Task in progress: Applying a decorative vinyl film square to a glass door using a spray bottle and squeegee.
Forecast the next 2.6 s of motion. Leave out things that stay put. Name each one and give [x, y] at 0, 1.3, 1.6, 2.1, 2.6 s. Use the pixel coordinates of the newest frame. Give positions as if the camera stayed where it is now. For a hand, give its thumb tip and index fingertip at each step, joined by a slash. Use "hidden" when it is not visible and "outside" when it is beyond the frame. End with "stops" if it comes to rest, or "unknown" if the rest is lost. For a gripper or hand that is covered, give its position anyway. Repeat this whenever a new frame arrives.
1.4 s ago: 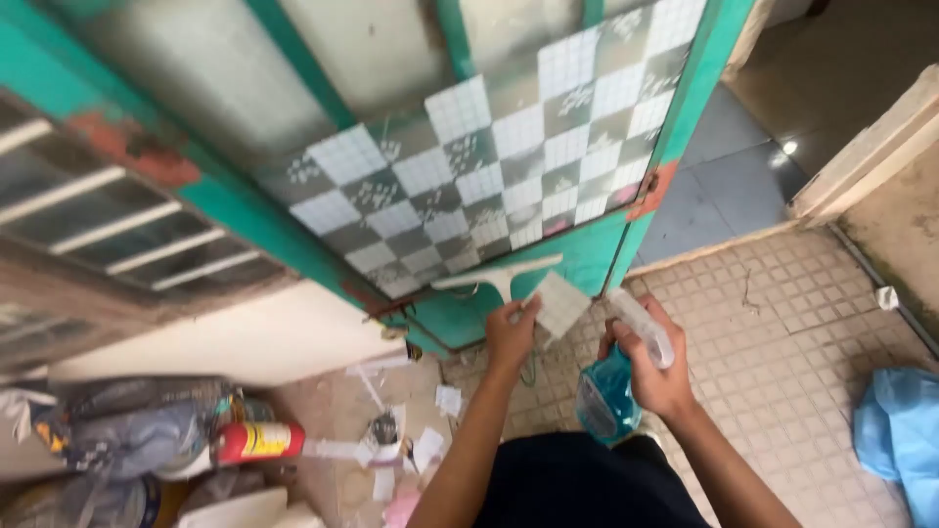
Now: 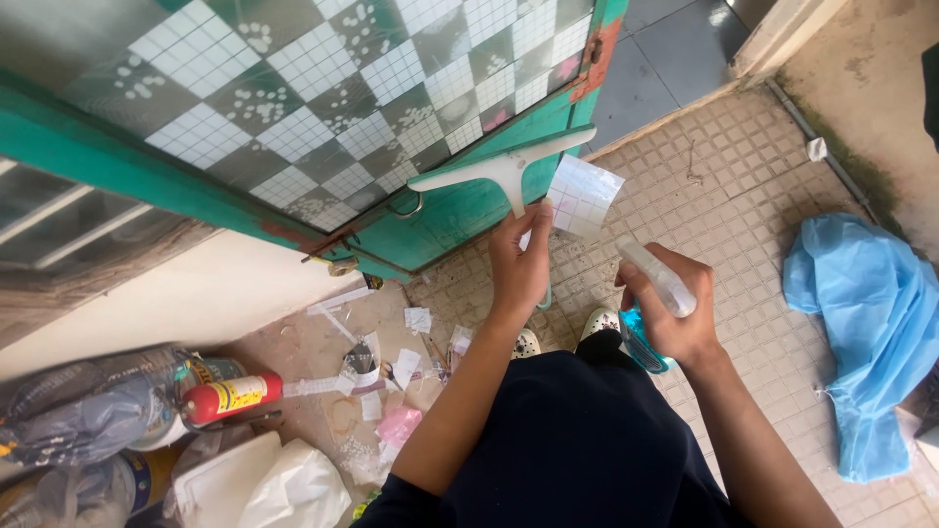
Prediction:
blue spray bottle: [647, 315] [655, 296] [659, 289] [705, 395] [664, 452]
white and green squeegee: [508, 173] [516, 170] [503, 176] [481, 180] [518, 177]
white gridded vinyl film square: [582, 197] [584, 192] [567, 204] [530, 202] [550, 199]
left hand: [551, 205]/[565, 217] [559, 196]/[562, 229] [551, 205]/[552, 209] [521, 201]/[512, 212] [541, 199]/[533, 205]
right hand: [623, 264]/[615, 285] [649, 236]/[635, 252] [642, 254]/[643, 239] [721, 376]/[730, 399] [677, 450]/[679, 466]

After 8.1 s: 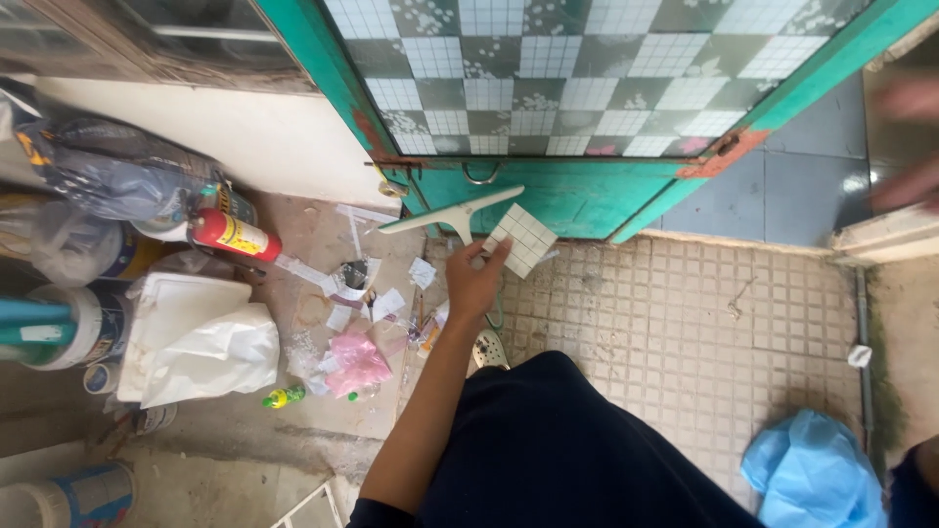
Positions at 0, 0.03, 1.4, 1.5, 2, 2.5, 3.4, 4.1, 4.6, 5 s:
white and green squeegee: [459, 219] [460, 217] [391, 66] [401, 64] [491, 84] [553, 108] [592, 132] [585, 64] outside outside
white gridded vinyl film square: [521, 241] [522, 239] [494, 122] [503, 120] [564, 107] [574, 142] [422, 50] outside outside outside
left hand: [509, 238]/[500, 242] [511, 237]/[501, 240] [458, 123]/[463, 118] [462, 119]/[467, 114] [529, 111]/[527, 126] [560, 145]/[577, 150] [421, 47]/outside outside outside outside
right hand: [893, 203]/[830, 130] [893, 203]/[830, 130] [515, 130]/[519, 135] [526, 125]/[531, 138] [604, 105]/[601, 98] [611, 123]/[574, 109] [566, 150]/[576, 190] [545, 83]/[563, 83] outside outside

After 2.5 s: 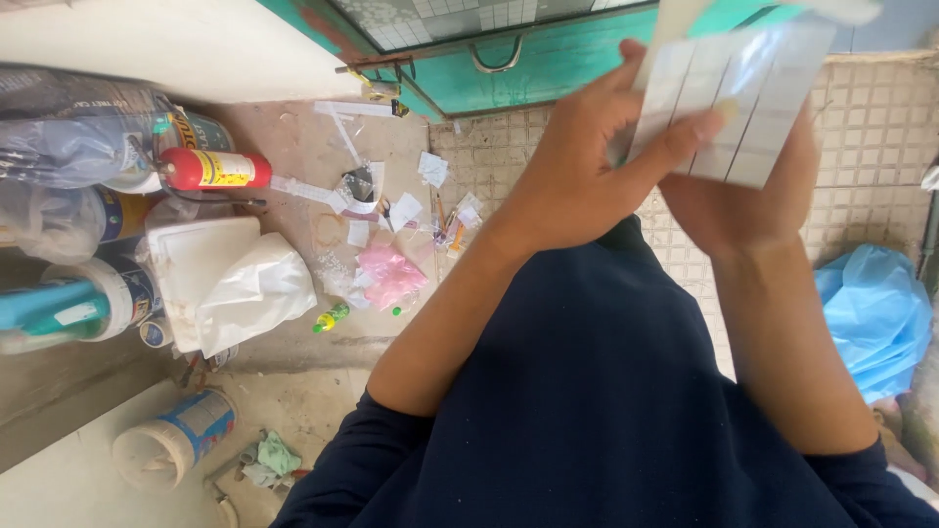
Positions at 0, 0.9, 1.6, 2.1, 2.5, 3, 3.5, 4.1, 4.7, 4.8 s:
white and green squeegee: [675, 22] [732, 39] outside outside outside outside [578, 81] [564, 105] [529, 98] [522, 103]
white gridded vinyl film square: [729, 106] outside outside outside outside hidden outside outside outside outside
left hand: [707, 127]/[724, 109] outside outside unknown
right hand: [805, 42]/[708, 7] [681, 85]/[692, 151] outside outside outside outside/[507, 88] [521, 80]/[529, 138] [502, 109]/[523, 164] [471, 101]/[494, 163] [467, 108]/[490, 167]

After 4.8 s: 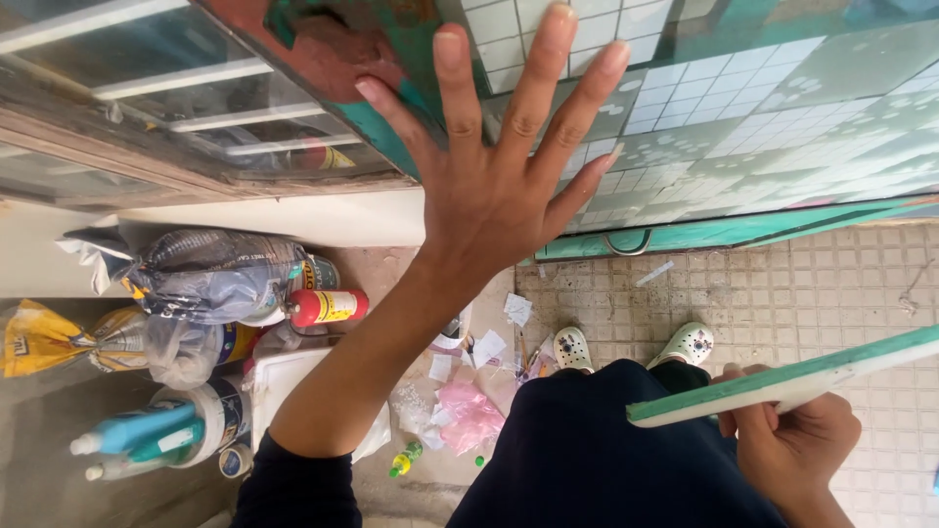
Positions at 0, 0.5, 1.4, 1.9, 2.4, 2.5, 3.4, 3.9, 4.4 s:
white and green squeegee: [804, 386] [783, 383] [792, 358] [798, 369] [806, 371] [806, 374] [804, 371] [808, 371] [811, 374]
left hand: [630, 155]/[622, 68] [620, 163]/[614, 76] [590, 185]/[571, 103] [553, 177]/[553, 99] [553, 183]/[537, 98] [553, 182]/[536, 91] [602, 188]/[587, 108] [588, 183]/[579, 110] [579, 179]/[565, 108]
right hand: [726, 372]/[774, 442] [715, 375]/[748, 442] [727, 347]/[761, 420] [734, 358]/[770, 431] [738, 355]/[775, 430] [736, 356]/[774, 431] [737, 356]/[775, 429] [741, 356]/[774, 432] [745, 359]/[777, 432]

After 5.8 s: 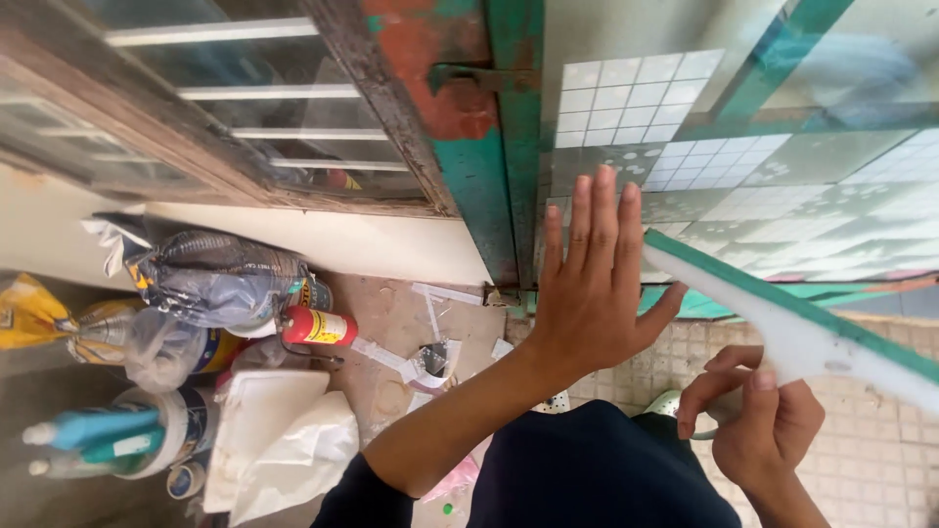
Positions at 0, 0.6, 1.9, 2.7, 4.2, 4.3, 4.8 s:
white and green squeegee: [800, 345] [700, 295] [723, 184] [727, 172] [898, 314] [898, 338] [879, 446]
left hand: [682, 279]/[635, 193] [537, 215]/[561, 230] [660, 275]/[663, 192] [665, 258]/[659, 178] [671, 251]/[669, 175] [671, 243]/[669, 172] [648, 215]/[645, 154]
right hand: [768, 369]/[723, 380] [647, 359]/[612, 367] [700, 283]/[676, 314] [707, 271]/[678, 303] [936, 288]/[886, 301] [932, 321]/[894, 320] [897, 426]/[870, 454]

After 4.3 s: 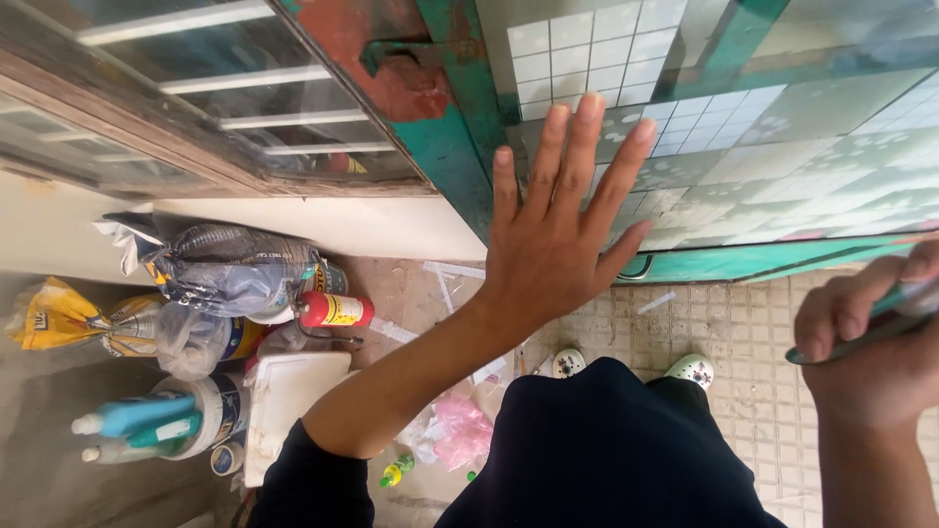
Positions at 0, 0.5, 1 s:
white and green squeegee: [910, 298] [895, 409] [911, 439]
left hand: [654, 210]/[644, 131] [631, 180]/[620, 113] [631, 173]/[622, 108]
right hand: outside/[906, 278] [915, 389]/[886, 418] [936, 406]/[905, 441]

